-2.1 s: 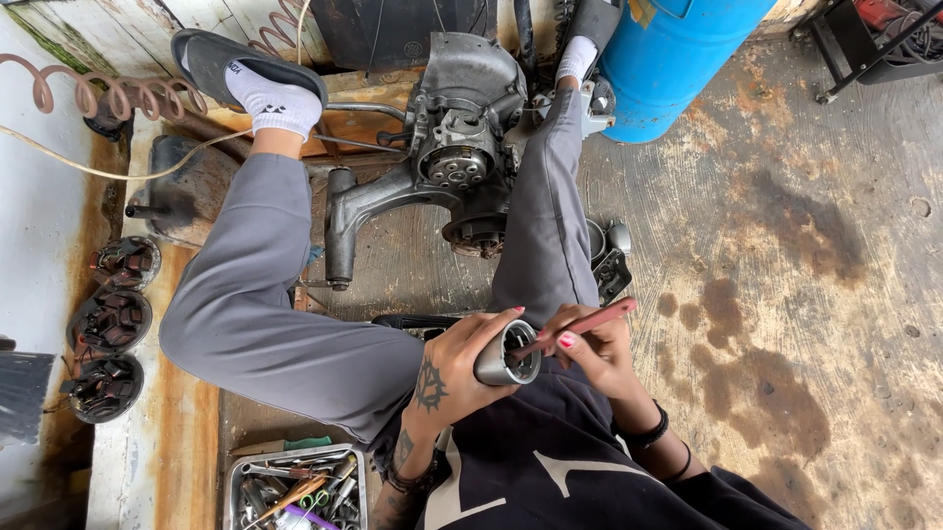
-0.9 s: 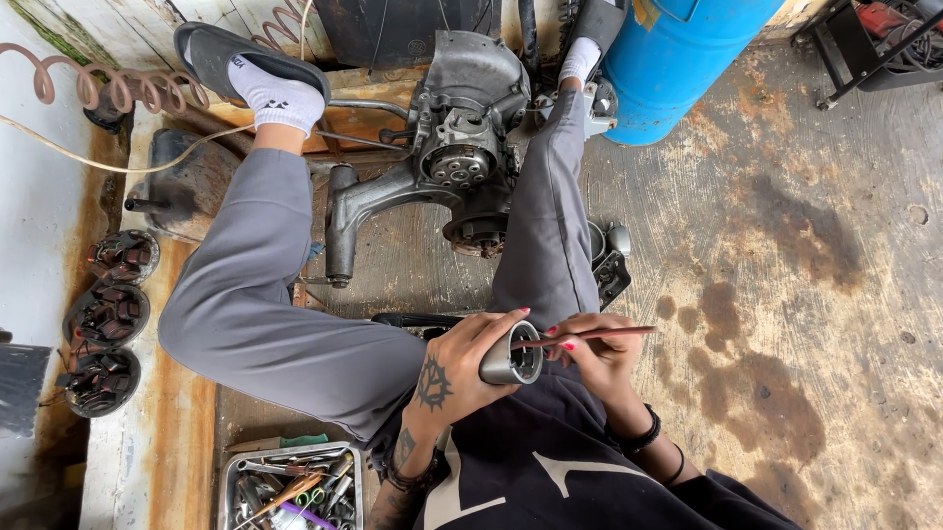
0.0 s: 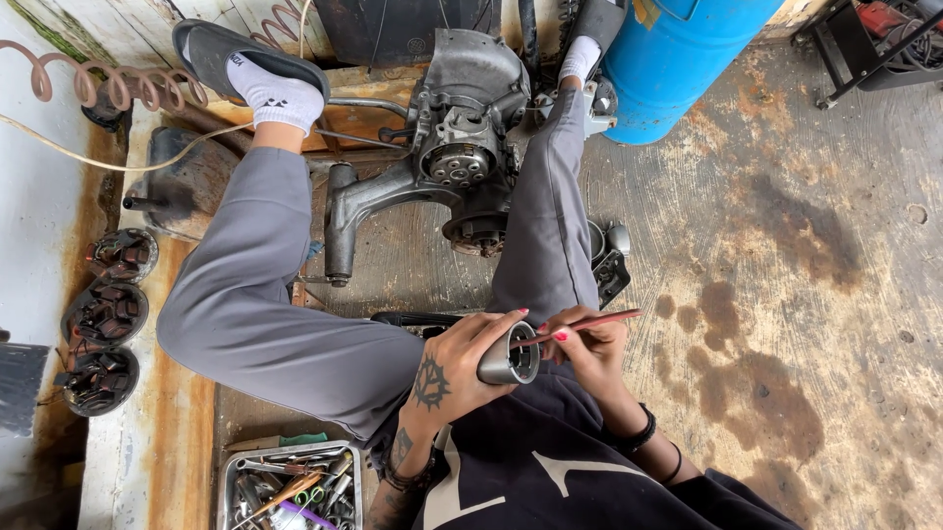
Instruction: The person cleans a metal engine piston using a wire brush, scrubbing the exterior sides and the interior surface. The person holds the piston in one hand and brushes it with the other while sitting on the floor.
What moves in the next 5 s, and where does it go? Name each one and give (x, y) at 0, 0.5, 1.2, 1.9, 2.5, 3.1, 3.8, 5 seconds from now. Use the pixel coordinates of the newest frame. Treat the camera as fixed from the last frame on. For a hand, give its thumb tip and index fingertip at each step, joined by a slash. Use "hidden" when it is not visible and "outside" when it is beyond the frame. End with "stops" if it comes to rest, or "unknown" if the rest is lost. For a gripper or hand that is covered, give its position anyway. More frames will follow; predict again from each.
silver metal piston: (508, 353) (521, 327) (449, 282) (446, 272) (436, 282) (445, 279) (452, 253) (531, 292)
red-handled wire brush: (567, 330) (590, 284) (618, 224) (534, 247) (545, 235) (528, 257) (528, 205) (676, 174)
left hand: (518, 377)/(527, 312) (532, 348)/(538, 283) (500, 317)/(425, 215) (389, 260)/(433, 200) (379, 267)/(423, 221) (393, 263)/(438, 223) (407, 266)/(412, 192) (537, 343)/(511, 237)
right hand: (553, 326)/(547, 333) (577, 278)/(571, 287) (652, 199)/(632, 205) (553, 220)/(530, 233) (575, 200)/(550, 214) (548, 233)/(533, 247) (567, 261)/(546, 226) (708, 257)/(694, 207)

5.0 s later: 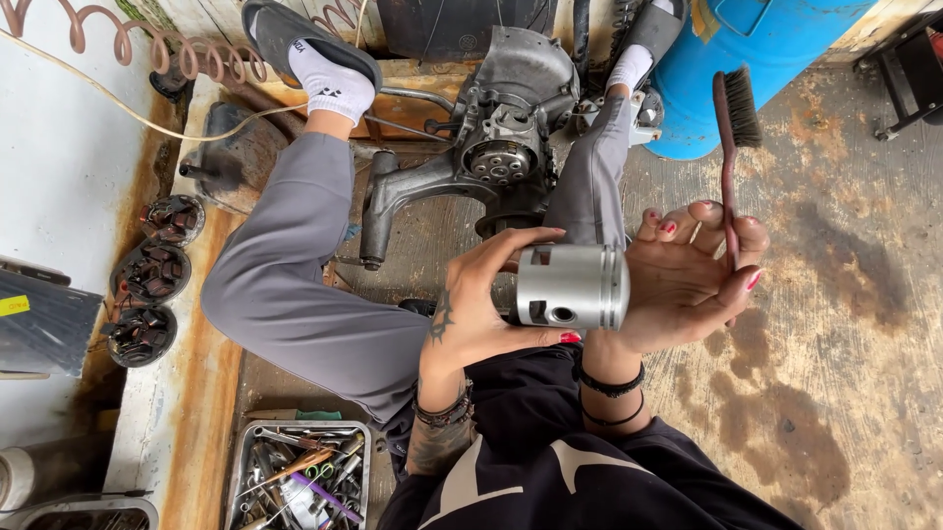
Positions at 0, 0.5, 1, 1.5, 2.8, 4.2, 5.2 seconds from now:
silver metal piston: (572, 287) (562, 293) (563, 281) (509, 246) (605, 289) (608, 289) (602, 281)
red-handled wire brush: (729, 184) (730, 179) (654, 191) (614, 186) (663, 212) (666, 206) (661, 203)
left hand: (573, 339)/(557, 231) (574, 338)/(571, 241) (587, 322)/(561, 215) (523, 295)/(461, 198) (625, 329)/(603, 236) (614, 339)/(624, 306) (607, 321)/(619, 306)
right hand: (755, 270)/(745, 218) (752, 266)/(745, 213) (695, 285)/(674, 223) (603, 267)/(601, 219) (653, 270)/(666, 253) (667, 270)/(662, 252) (664, 262)/(657, 247)

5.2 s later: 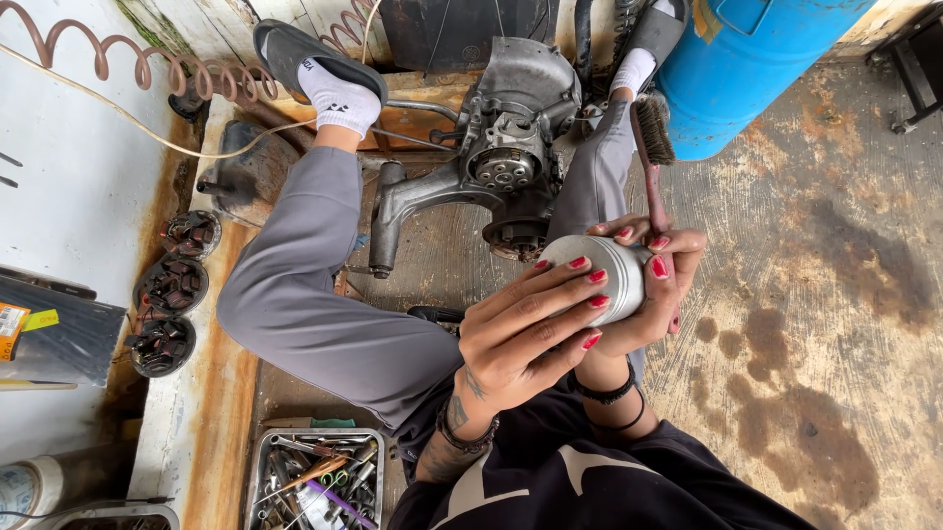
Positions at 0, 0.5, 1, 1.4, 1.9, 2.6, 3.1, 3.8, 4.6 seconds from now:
left hand: (599, 321)/(610, 306) (593, 324)/(593, 308) (594, 318)/(586, 291) (595, 316)/(587, 281) (594, 317)/(588, 275) (592, 317)/(582, 269) (593, 318)/(585, 274) (588, 317)/(578, 286) (587, 315)/(575, 273)

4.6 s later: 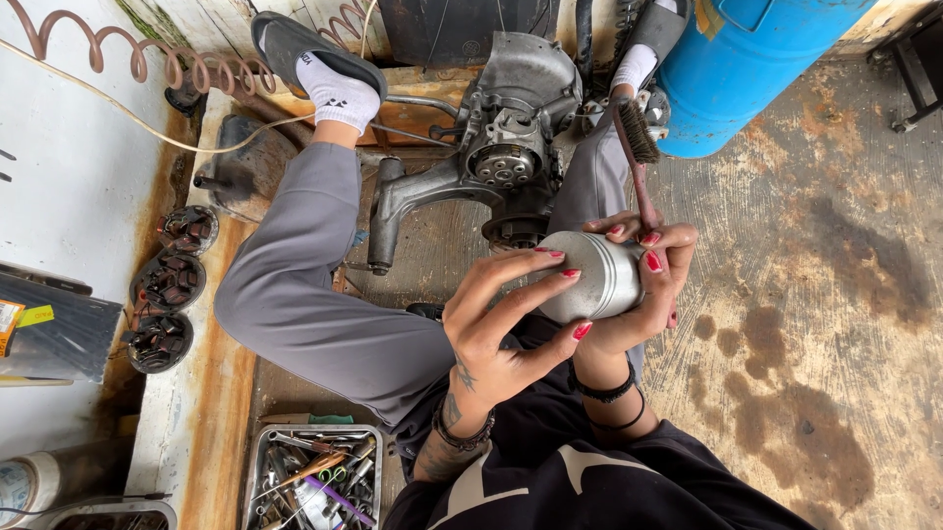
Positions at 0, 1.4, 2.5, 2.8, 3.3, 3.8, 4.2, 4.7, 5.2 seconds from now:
left hand: (588, 314)/(576, 272) (585, 313)/(575, 282) (585, 312)/(578, 281) (586, 312)/(579, 282) (585, 310)/(578, 280) (584, 308)/(576, 277) (584, 308)/(575, 278) (588, 312)/(586, 266) (596, 309)/(593, 262)

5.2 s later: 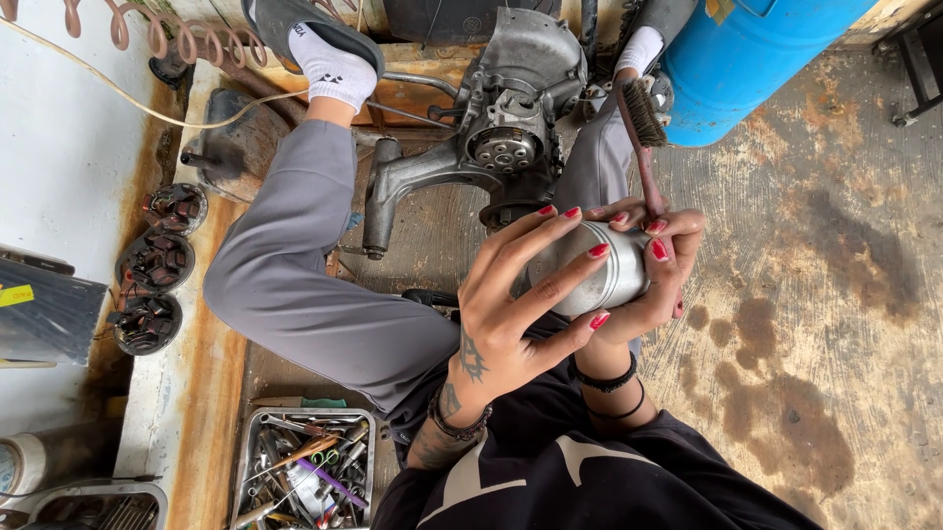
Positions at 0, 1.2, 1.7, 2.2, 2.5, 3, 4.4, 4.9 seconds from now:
silver metal piston: (588, 268) (583, 289) (483, 298) (480, 300) (494, 297) (472, 294) (482, 300) (490, 305)
red-handled wire brush: (650, 188) (647, 206) (631, 255) (621, 279) (607, 262) (626, 269) (630, 263) (618, 277)
left hand: (607, 301)/(606, 252) (606, 325)/(570, 231) (507, 351)/(439, 249) (514, 338)/(452, 258) (526, 329)/(468, 253) (502, 327)/(443, 251) (513, 330)/(459, 261) (519, 335)/(467, 262)
right hand: (652, 246)/(652, 236) (646, 270)/(652, 243) (743, 284)/(682, 263) (665, 246)/(620, 279) (630, 257)/(592, 270) (669, 259)/(621, 266) (682, 242)/(642, 260) (660, 255)/(622, 276)

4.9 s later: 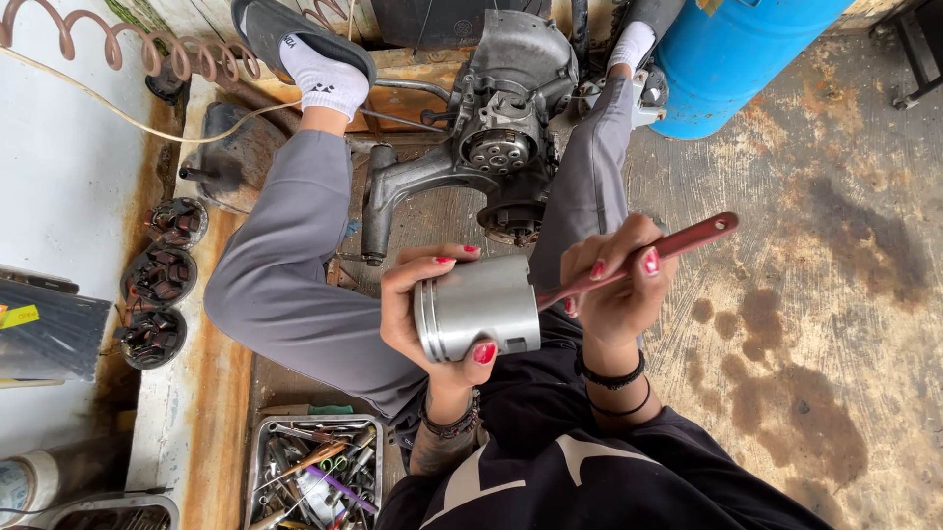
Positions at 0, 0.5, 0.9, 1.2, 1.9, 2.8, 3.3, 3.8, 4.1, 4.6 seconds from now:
left hand: (505, 337)/(453, 266) (496, 337)/(440, 267) (489, 343)/(437, 271) (484, 341)/(431, 269) (489, 336)/(440, 267) (497, 333)/(452, 264) (506, 338)/(460, 269) (508, 339)/(462, 270) (504, 340)/(459, 269) (500, 338)/(455, 270)
right hand: (647, 251)/(611, 274) (661, 246)/(625, 266) (667, 244)/(632, 265) (667, 241)/(632, 258) (670, 240)/(627, 265) (663, 239)/(627, 270) (646, 248)/(613, 280) (662, 241)/(624, 272) (649, 246)/(615, 278) (666, 238)/(628, 271)

